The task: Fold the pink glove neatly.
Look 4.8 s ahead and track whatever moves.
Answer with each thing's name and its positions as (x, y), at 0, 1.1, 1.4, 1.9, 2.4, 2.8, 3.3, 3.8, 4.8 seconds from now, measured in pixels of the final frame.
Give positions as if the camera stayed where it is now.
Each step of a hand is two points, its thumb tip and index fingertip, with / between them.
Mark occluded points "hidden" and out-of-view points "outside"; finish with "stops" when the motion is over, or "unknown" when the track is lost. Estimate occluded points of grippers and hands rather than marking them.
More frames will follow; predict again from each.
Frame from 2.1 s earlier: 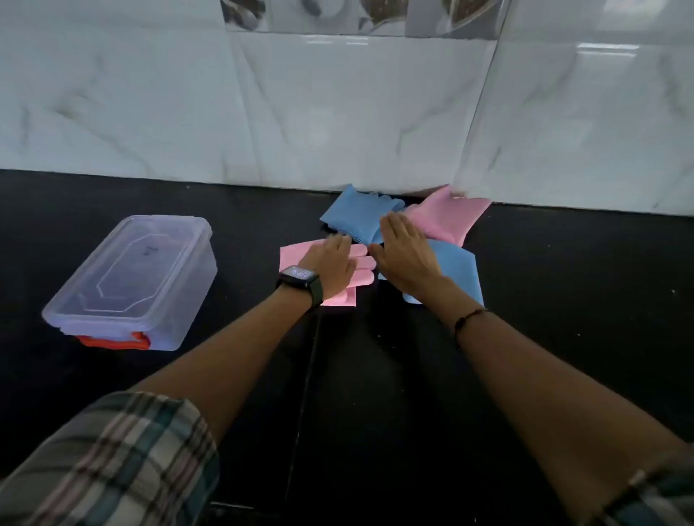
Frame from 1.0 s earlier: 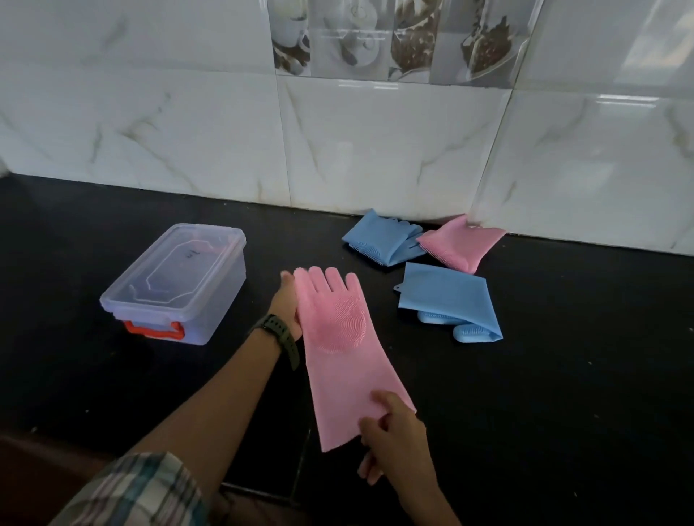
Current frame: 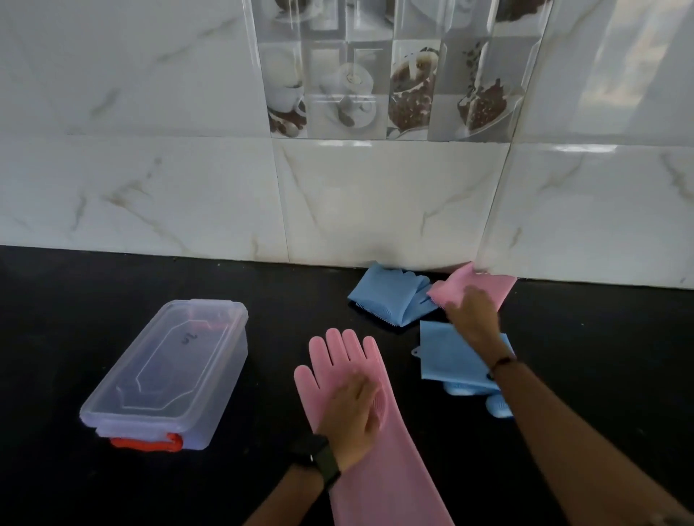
pink rubber glove: (374, 439) (352, 379) (352, 379) (352, 379) (352, 379) hidden hidden hidden (374, 473)
pink rubber glove: (473, 287) (370, 414) (403, 441) (380, 416) (366, 439) (369, 451) (368, 452) (371, 454) (346, 382)
left hand: (371, 392)/(376, 373) (430, 399)/(425, 380) (431, 378)/(417, 369) (362, 424)/(353, 349) (350, 455)/(341, 407) (354, 504)/(329, 452) outside/(321, 484) outside/(360, 500) (322, 415)/(322, 436)
right hand: (454, 302)/(465, 297) (376, 442)/(375, 416) (448, 429)/(447, 419) (391, 355)/(383, 330) (371, 390)/(362, 377) (401, 470)/(401, 406) (411, 472)/(405, 428) outside/(411, 491) (389, 396)/(388, 381)

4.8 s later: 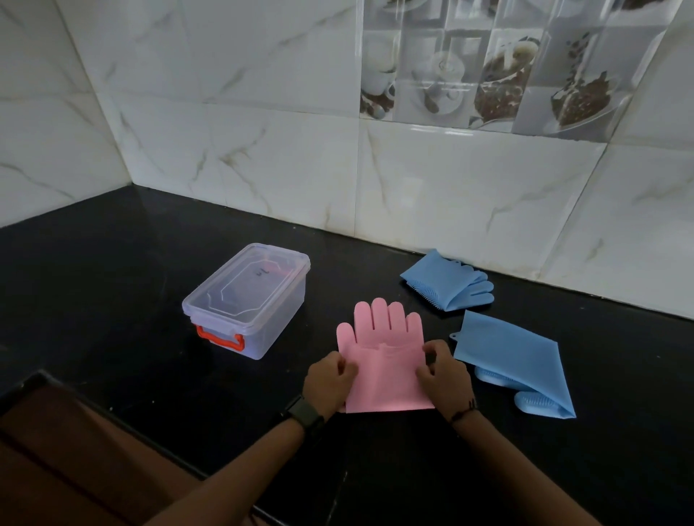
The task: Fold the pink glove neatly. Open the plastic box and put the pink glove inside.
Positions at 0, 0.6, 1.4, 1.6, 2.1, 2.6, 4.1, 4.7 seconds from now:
pink rubber glove: (384, 380) (388, 367) (387, 293) (382, 296) (382, 307) (411, 385) (378, 398) (378, 398)
pink rubber glove: (382, 342) (384, 335) (386, 296) (382, 299) (382, 309) (412, 386) (378, 398) (378, 398)
clear plastic box with red handles: (253, 314) (253, 314) (253, 314) (253, 314) (253, 314) (253, 314) (289, 335) (293, 336)
clear plastic lid: (247, 286) (247, 286) (247, 286) (247, 286) (247, 286) (247, 286) (287, 301) (294, 300)
left hand: (355, 359)/(351, 373) (342, 402)/(358, 378) (360, 297)/(359, 308) (367, 306)/(349, 300) (366, 318)/(356, 323) (385, 367)/(360, 358) (230, 303)/(225, 304) (241, 299)/(240, 302)
right hand: (419, 363)/(421, 351) (459, 431)/(423, 387) (411, 299)/(415, 316) (408, 294)/(412, 309) (396, 304)/(404, 318) (437, 370)/(459, 401) (337, 297)/(352, 300) (343, 313)/(358, 310)

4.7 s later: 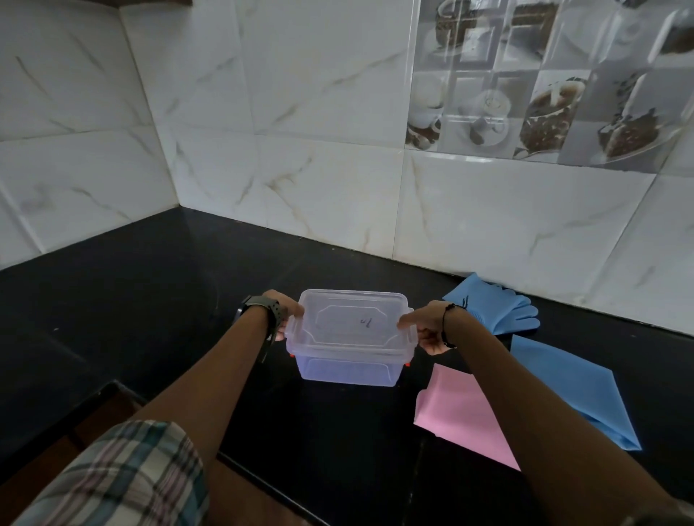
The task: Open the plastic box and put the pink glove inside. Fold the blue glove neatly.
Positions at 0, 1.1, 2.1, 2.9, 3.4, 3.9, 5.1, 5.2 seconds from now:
pink rubber glove: (464, 415) (464, 415) (489, 416) (364, 279) (357, 333) (374, 340) (352, 338) (352, 338)
pink rubber glove: (464, 415) (464, 415) (489, 416) (364, 279) (357, 333) (374, 340) (352, 338) (352, 338)
blue rubber glove: (577, 387) (577, 387) (577, 387) (577, 387) (577, 387) (577, 387) (672, 423) (643, 437)
clear plastic box with red handles: (350, 356) (353, 338) stops
clear plastic lid: (351, 321) (330, 419) (336, 407) stops
left hand: (299, 318)/(299, 322) (262, 405)/(272, 386) (454, 404)/(429, 387) (347, 272)/(348, 278) (336, 319)/(325, 321) (367, 291)/(365, 292) (535, 358)/(522, 358) (532, 351)/(526, 351)
right hand: (397, 334)/(413, 332) (390, 432)/(381, 393) (489, 423)/(497, 419) (384, 300)/(372, 280) (360, 306)/(363, 324) (380, 290)/(385, 292) (674, 495)/(673, 485) (621, 511)/(597, 497)

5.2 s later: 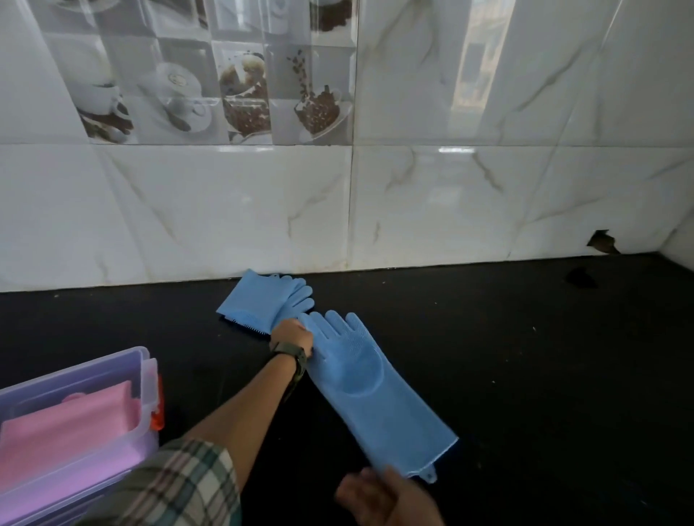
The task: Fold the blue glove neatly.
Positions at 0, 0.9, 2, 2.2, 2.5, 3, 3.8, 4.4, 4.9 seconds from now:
blue rubber glove: (374, 393) (314, 343) (314, 343) (314, 343) (314, 343) (314, 343) hidden hidden (352, 386)
blue rubber glove: (264, 300) (260, 295) (264, 354) (267, 339) (300, 311) (358, 378) (360, 398) (356, 397) (341, 349)
left hand: (305, 335)/(303, 336) (243, 314)/(243, 317) (250, 340)/(249, 333) (244, 339)/(253, 328) (274, 299)/(287, 283) (324, 379)/(319, 346) (321, 442)/(337, 430) (313, 428)/(336, 413) (319, 379)/(322, 394)
right hand: (379, 460)/(367, 453) (271, 301)/(278, 304) (277, 351)/(289, 342) (287, 347)/(279, 325) (333, 290)/(317, 272) (388, 382)/(368, 348) (409, 428)/(389, 405) (415, 414)/(382, 402) (391, 380)/(382, 373)

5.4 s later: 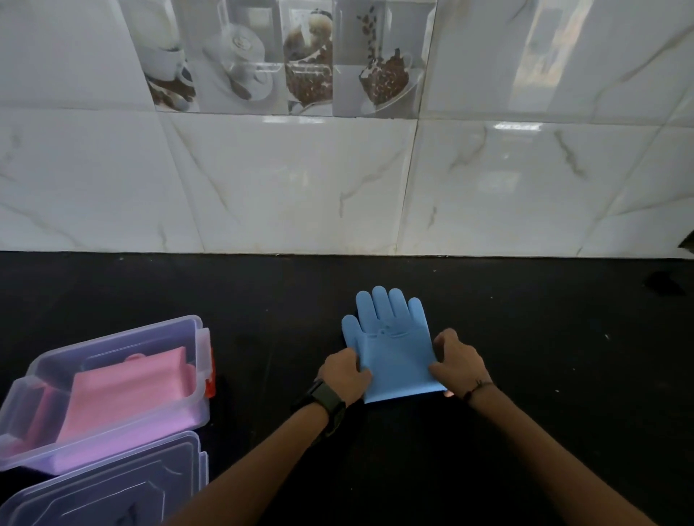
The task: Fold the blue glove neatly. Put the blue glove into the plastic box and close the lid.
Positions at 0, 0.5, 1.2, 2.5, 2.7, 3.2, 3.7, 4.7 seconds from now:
blue rubber glove: (398, 367) (402, 368) (393, 325) (393, 302) (371, 272) (70, 370) (138, 380) (111, 383)
blue rubber glove: (389, 334) (390, 331) (388, 314) (390, 303) (368, 273) (79, 365) (145, 378) (111, 383)
clear plastic lid: (108, 488) (108, 488) (108, 488) (108, 488) (108, 488) (108, 488) (108, 488) (119, 518)
left hand: (368, 367)/(360, 368) (357, 386)/(382, 362) (357, 322)/(371, 324) (380, 289)/(372, 301) (349, 272)/(349, 269) (35, 389)/(51, 371) (103, 374)/(112, 331) outside
right hand: (433, 365)/(434, 346) (447, 371)/(409, 346) (423, 325)/(416, 325) (399, 298)/(402, 309) (380, 277)/(374, 272) (108, 370)/(122, 347) (148, 379)/(167, 345) (207, 514)/(185, 489)

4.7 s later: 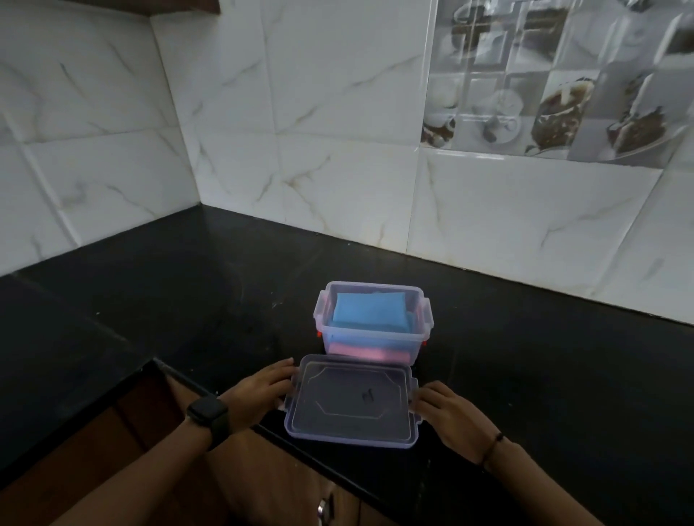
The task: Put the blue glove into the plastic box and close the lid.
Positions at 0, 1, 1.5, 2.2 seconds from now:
clear plastic box with red handles: (372, 323) (372, 323) (372, 332) (497, 343)
clear plastic lid: (351, 400) (375, 307) (375, 313) (503, 319)
left hand: (285, 400)/(296, 383) (326, 288)/(321, 294) (326, 298)/(321, 301) (446, 285)/(438, 292)
right hand: (415, 422)/(399, 400) (420, 293)/(424, 297) (421, 294)/(425, 302) (575, 306)/(574, 320)

